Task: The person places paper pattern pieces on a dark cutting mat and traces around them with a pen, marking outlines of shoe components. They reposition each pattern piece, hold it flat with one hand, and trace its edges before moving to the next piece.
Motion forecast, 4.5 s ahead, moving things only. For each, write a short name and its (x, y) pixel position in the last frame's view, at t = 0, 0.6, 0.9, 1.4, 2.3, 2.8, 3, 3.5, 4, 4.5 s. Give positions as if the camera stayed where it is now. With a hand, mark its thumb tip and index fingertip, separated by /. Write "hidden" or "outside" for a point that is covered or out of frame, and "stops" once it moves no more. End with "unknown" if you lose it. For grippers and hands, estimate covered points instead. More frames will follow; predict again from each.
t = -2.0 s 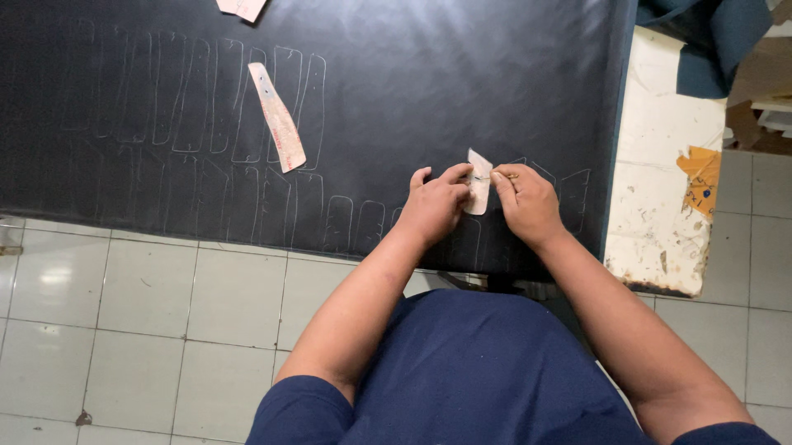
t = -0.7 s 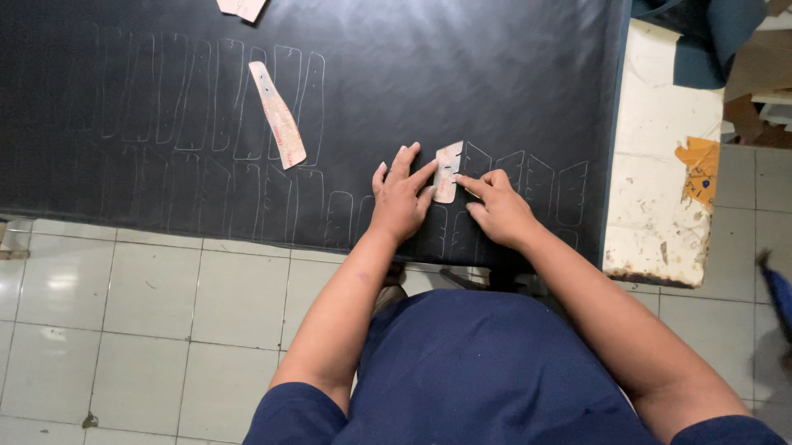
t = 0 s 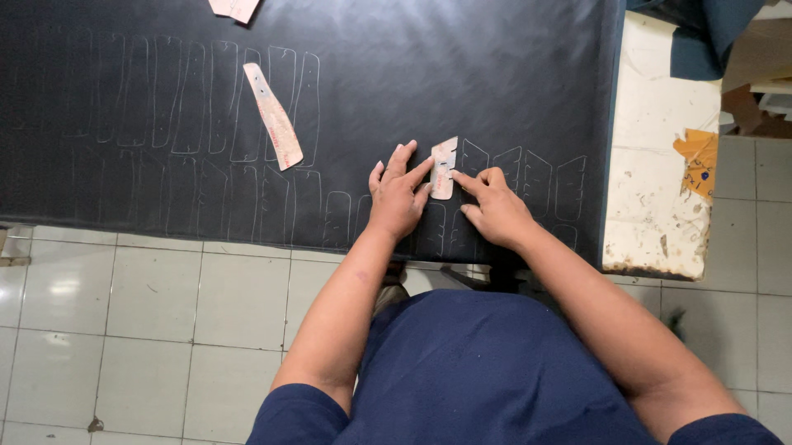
thin yellowish pen: hidden hidden hidden hidden hidden (439, 135) (450, 132) (469, 135) (468, 141) (469, 162)
left hand: (428, 188)/(433, 160) (427, 188)/(432, 159) (427, 187)/(432, 159) (431, 187)/(434, 159) (459, 219)/(456, 219) (458, 197)/(442, 164) (455, 195)/(441, 166) (453, 200)/(448, 178) (441, 200)/(449, 178) (431, 198)/(447, 180)
right hand: (464, 210)/(456, 173) (464, 211)/(456, 174) (463, 210)/(455, 173) (465, 211)/(456, 174) (423, 171)/(427, 171) (435, 132)/(438, 132) (444, 132)/(448, 129) (463, 134)/(465, 131) (464, 146)/(466, 141) (466, 166)/(465, 160)

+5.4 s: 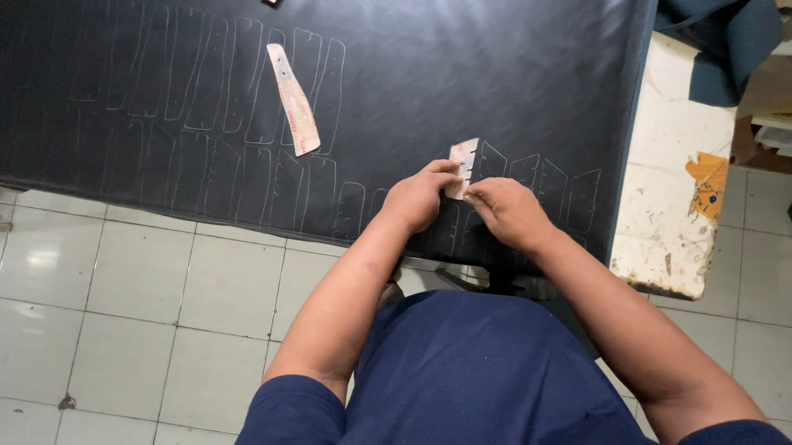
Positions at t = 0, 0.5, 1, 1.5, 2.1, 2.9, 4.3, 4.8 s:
small notched paper pattern with slanted tip: (462, 168) (463, 165) (463, 175) (465, 176) (469, 176) (469, 173) (432, 169) (432, 170)
thin yellowish pen: (474, 194) (454, 187) (489, 170) (489, 175) (479, 190) (479, 185) (455, 194) (454, 194)
left hand: (432, 193)/(458, 180) (430, 195)/(458, 178) (439, 201)/(455, 196) (433, 201)/(458, 196) (397, 190)/(413, 168) (377, 192)/(387, 165) (419, 190)/(422, 147) (417, 190)/(422, 148)
right hand: (469, 200)/(469, 194) (451, 190)/(451, 184) (485, 167)/(483, 164) (484, 174)/(484, 175) (452, 197)/(487, 176) (455, 194)/(484, 178) (449, 205)/(445, 178) (447, 206)/(444, 179)

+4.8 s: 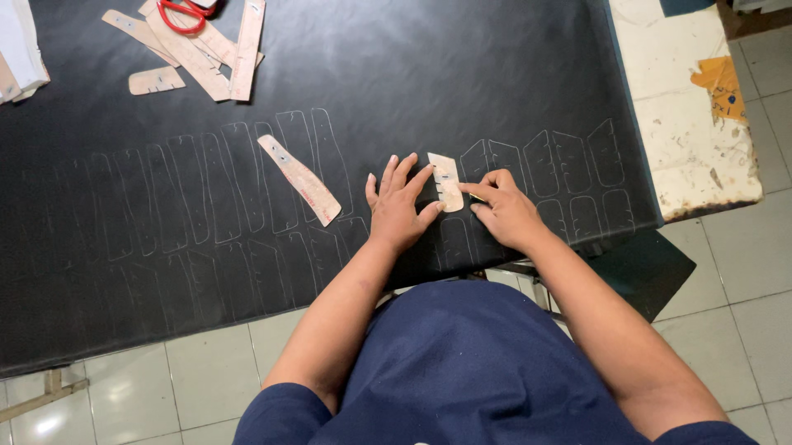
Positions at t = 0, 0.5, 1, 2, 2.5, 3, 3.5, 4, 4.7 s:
thin yellowish pen: (476, 197) (476, 197) (476, 197) (441, 188) (444, 189) (449, 175) (446, 163) (440, 150) (468, 149)
left hand: (441, 207)/(429, 168) (442, 206)/(429, 167) (442, 206)/(430, 167) (463, 229)/(454, 211) (464, 229)/(458, 212) (465, 221)/(454, 193) (462, 225)/(460, 205) (458, 222)/(462, 199) (443, 215)/(458, 195)
right hand: (475, 209)/(461, 187) (474, 209)/(461, 188) (473, 212)/(461, 188) (437, 194)/(442, 197) (440, 195)/(443, 194) (441, 181)/(442, 181) (438, 165)/(439, 163) (434, 152)/(435, 151) (461, 152)/(462, 152)

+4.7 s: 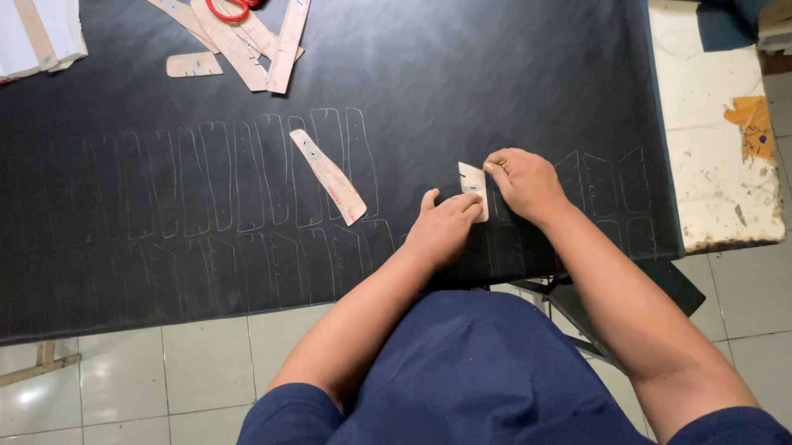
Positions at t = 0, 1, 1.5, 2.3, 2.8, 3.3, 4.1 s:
small notched paper pattern with slanted tip: (474, 192) (473, 191) (474, 191) (473, 192) (446, 190) stops
thin yellowish pen: (496, 162) (485, 221) (508, 201) (513, 185) (486, 201) (471, 206) (467, 208)
left hand: (463, 225)/(480, 206) (458, 218)/(474, 218) (456, 222)/(471, 216) (453, 227)/(473, 208) (431, 221)/(427, 200) stops
right hand: (489, 165)/(490, 164) (480, 227)/(480, 222) (500, 202)/(498, 199) (508, 190)/(499, 196) (482, 212)/(472, 201) (464, 222)/(459, 194) (463, 222)/(455, 196)

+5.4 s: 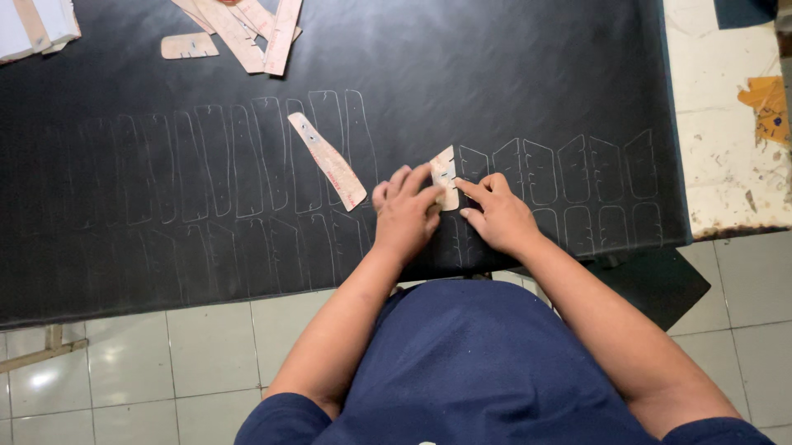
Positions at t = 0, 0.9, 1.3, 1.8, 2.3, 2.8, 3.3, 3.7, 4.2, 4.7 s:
thin yellowish pen: (469, 194) (437, 174) (440, 149) (461, 138) (462, 151) (468, 169) (469, 182) (478, 202) (454, 205) (471, 172)
left hand: (435, 212)/(440, 191) (454, 215)/(446, 198) (455, 217)/(453, 196) (451, 216)/(453, 199) (451, 212)/(455, 193) (435, 206)/(450, 199) (438, 197)/(445, 191) (438, 196)/(445, 192) (434, 194)/(442, 194) (438, 204)/(442, 193)
right hand: (465, 214)/(460, 182) (430, 183)/(435, 184) (434, 152)/(436, 151) (455, 138)/(457, 137) (455, 155)/(454, 153) (459, 174)/(458, 170) (465, 187)/(463, 182) (469, 207)/(468, 203) (448, 209)/(449, 205) (463, 175)/(464, 172)

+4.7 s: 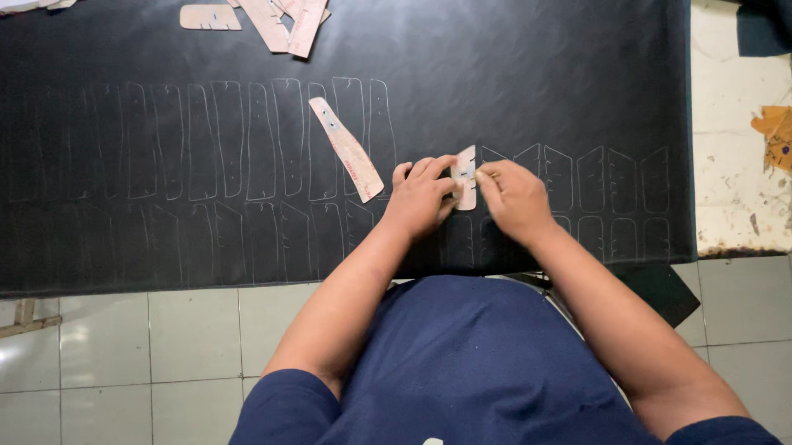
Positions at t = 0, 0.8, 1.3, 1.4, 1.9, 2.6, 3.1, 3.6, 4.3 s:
small notched paper pattern with slanted tip: (464, 179) (465, 178) (433, 182) stops
thin yellowish pen: (489, 174) (505, 166) (478, 186) (469, 194) (458, 198) (458, 200) (455, 201) (462, 167) (424, 177)
left hand: (452, 203)/(456, 193) (452, 204)/(451, 186) (410, 191)/(410, 172) (416, 203)/(414, 174) (422, 204)/(419, 169) (421, 204)/(417, 170) (421, 203)/(419, 169) (439, 211)/(436, 193) (447, 221)/(438, 206)
right hand: (481, 176)/(481, 173) (496, 173)/(487, 180) (472, 195)/(463, 187) (467, 204)/(454, 186) (461, 218)/(444, 186) (459, 220)/(443, 188) (457, 222)/(443, 189) (458, 174)/(456, 168) (415, 181)/(420, 178)

